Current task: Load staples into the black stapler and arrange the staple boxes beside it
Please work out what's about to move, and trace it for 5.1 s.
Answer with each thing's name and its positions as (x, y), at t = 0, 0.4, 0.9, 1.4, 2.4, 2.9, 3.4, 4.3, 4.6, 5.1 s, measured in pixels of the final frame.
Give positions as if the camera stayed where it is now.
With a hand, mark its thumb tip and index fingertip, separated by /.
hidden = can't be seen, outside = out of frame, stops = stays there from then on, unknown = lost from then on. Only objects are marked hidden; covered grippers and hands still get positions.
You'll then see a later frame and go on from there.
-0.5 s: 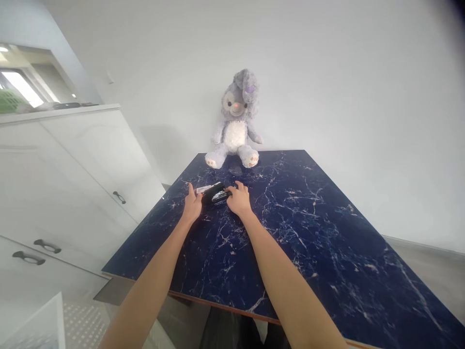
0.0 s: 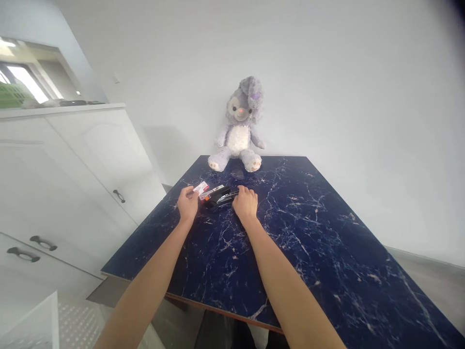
red and white staple box: hidden hidden hidden (198, 193) (220, 193) (223, 201) (222, 205) (226, 198) (230, 200) (226, 205)
left hand: (195, 192)/(192, 187) (190, 192)/(189, 187) (201, 199)/(205, 195) (191, 192)/(191, 188) (214, 198)/(216, 190) (217, 203)/(219, 197) (219, 205)/(221, 199) (222, 206)/(224, 195) (225, 210)/(227, 198) (225, 212)/(228, 194)
right hand: (240, 196)/(238, 188) (246, 191)/(243, 188) (245, 195)/(244, 193) (237, 207)/(238, 205) (246, 195)/(244, 192) (239, 200)/(231, 196) (240, 203)/(233, 199) (233, 204)/(231, 193) (238, 201)/(241, 193) (234, 202)/(231, 200)

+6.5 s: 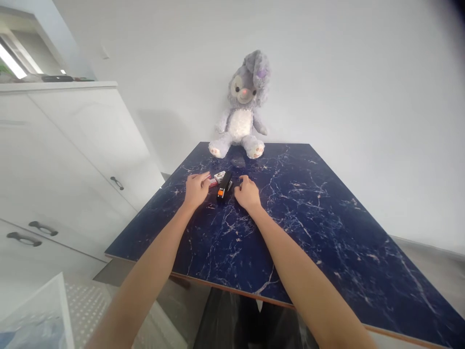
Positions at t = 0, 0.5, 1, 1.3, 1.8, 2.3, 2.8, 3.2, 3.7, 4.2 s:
white staple box with black print: (219, 176) (219, 176) (218, 174) (220, 172) (220, 172) (206, 173) (212, 176) (212, 176) hidden hidden
left hand: (207, 180)/(210, 176) (212, 187)/(206, 186) (217, 185)/(220, 177) (212, 183)/(212, 179) (215, 185)/(221, 176) (209, 180)/(207, 168) (208, 188)/(203, 181) (216, 185)/(222, 180) (198, 173)/(195, 173) (215, 180)/(220, 179)
right hand: (240, 188)/(240, 179) (235, 192)/(233, 188) (227, 197)/(225, 182) (219, 204)/(225, 176) (221, 201)/(224, 177) (222, 201)/(223, 178) (221, 201)/(223, 178) (221, 201)/(223, 179) (221, 201)/(220, 178) (216, 205)/(223, 187)

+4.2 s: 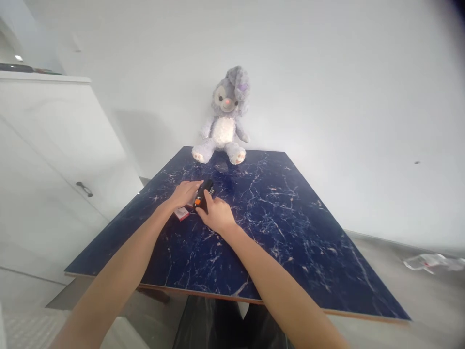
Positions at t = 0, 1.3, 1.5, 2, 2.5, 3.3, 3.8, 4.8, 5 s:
black stapler with orange button: (203, 196) (252, 213) (258, 210) (259, 208) (255, 212) stops
red and white staple box: hidden hidden hidden (232, 200) (225, 206) (250, 201) (252, 207) (237, 192) (237, 192)
left hand: (199, 185)/(204, 184) (228, 197)/(231, 196) (230, 200)/(233, 196) (232, 209)/(233, 194) (229, 203)/(228, 190) (245, 208)/(243, 193) (241, 205)/(245, 198) (231, 189)/(230, 187) (231, 189)/(229, 187)
right hand: (199, 210)/(207, 191) (249, 226)/(253, 216) (255, 222)/(261, 215) (261, 221)/(263, 216) (287, 219)/(282, 215) (255, 213)/(258, 191) (251, 215)/(251, 200) (262, 202)/(258, 196) (263, 201)/(258, 195)

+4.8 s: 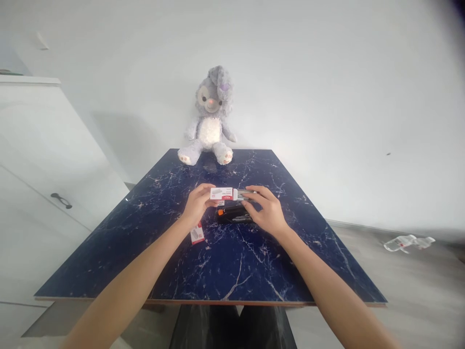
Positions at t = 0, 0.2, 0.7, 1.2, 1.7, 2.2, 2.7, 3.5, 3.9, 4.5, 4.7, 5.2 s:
red and white staple box: (222, 194) (222, 194) (222, 194) (221, 194) (221, 196) (222, 196) (225, 199) (222, 198) (222, 198) (221, 196) (224, 198) (231, 203)
silver strip of staples: hidden hidden hidden hidden hidden hidden hidden hidden (240, 197) (251, 193) (252, 192) (254, 189)
left hand: (216, 192)/(215, 190) (215, 191)/(214, 189) (215, 190)/(215, 188) (215, 191)/(215, 189) (215, 193)/(215, 190) (216, 193)/(218, 190) (224, 197)/(227, 193) (229, 203)/(226, 194) (228, 201)/(226, 194) (224, 197)/(222, 191) (228, 201)/(226, 193) (234, 216)/(233, 196)
right hand: (247, 202)/(242, 196) (247, 201)/(242, 195) (246, 202)/(241, 196) (246, 203)/(240, 200) (246, 205)/(240, 201) (246, 205)/(239, 200) (245, 206)/(238, 202) (245, 203)/(242, 204) (247, 200)/(248, 202) (255, 192)/(252, 194) (250, 196)/(247, 194) (245, 202)/(243, 199)

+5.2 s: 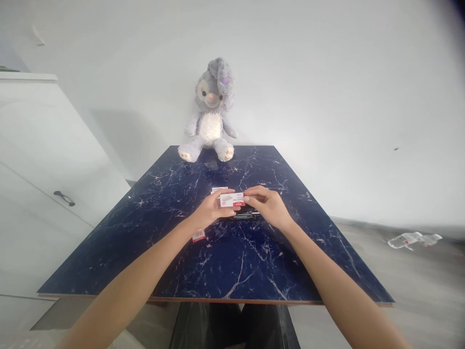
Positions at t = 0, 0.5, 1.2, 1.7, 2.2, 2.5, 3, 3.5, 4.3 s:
black stapler with orange button: (240, 212) (240, 212) (240, 212) (240, 212) (239, 211) (232, 207) stops
red and white staple box: (232, 200) (213, 183) (208, 189) (205, 193) stops
silver strip of staples: (256, 186) (258, 183) (265, 185) (260, 206) (258, 201) (257, 198) (248, 208) (249, 209) hidden
left hand: (235, 213)/(235, 192) (213, 185)/(212, 185) (219, 202)/(218, 192) (211, 192)/(213, 189) (231, 219)/(234, 200) (224, 212)/(227, 199) (225, 212)/(228, 200) (225, 212)/(228, 201) (225, 212)/(227, 196)
right hand: (246, 199)/(244, 196) (261, 185)/(261, 184) (264, 191)/(269, 187) (264, 207)/(263, 204) (262, 209)/(255, 206) (260, 201)/(261, 201) (252, 211)/(253, 209) (254, 212)/(254, 211) (264, 206)/(259, 199)

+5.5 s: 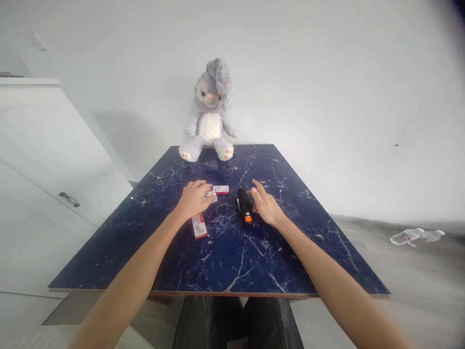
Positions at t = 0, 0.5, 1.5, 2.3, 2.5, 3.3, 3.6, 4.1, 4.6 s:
red and white staple box: hidden hidden (217, 205) (236, 221) (236, 221) (236, 221) (236, 221) (236, 221) hidden
red and white staple box: (199, 227) (199, 227) (199, 227) (200, 227) (217, 213) (234, 211) (235, 215) (235, 215) hidden
white staple box with black print: (209, 195) (229, 212) (226, 200) stops
red and white staple box: (221, 190) (221, 190) (221, 190) (221, 190) (221, 190) (221, 190) (221, 190) (224, 192) (258, 215)
left hand: (214, 196)/(213, 187) (219, 200)/(224, 189) (227, 209)/(224, 188) (210, 233)/(206, 216) (222, 228)/(218, 215) (244, 226)/(236, 215) (217, 196)/(225, 189) (217, 199)/(218, 190) (236, 228)/(234, 213)
right hand: (254, 189)/(252, 180) (251, 190)/(245, 188) (249, 192)/(242, 196) (249, 192)/(242, 198) (248, 192)/(242, 199) (245, 198)/(244, 194) (244, 198)/(242, 198) (245, 197)/(244, 202) (245, 197)/(247, 205)

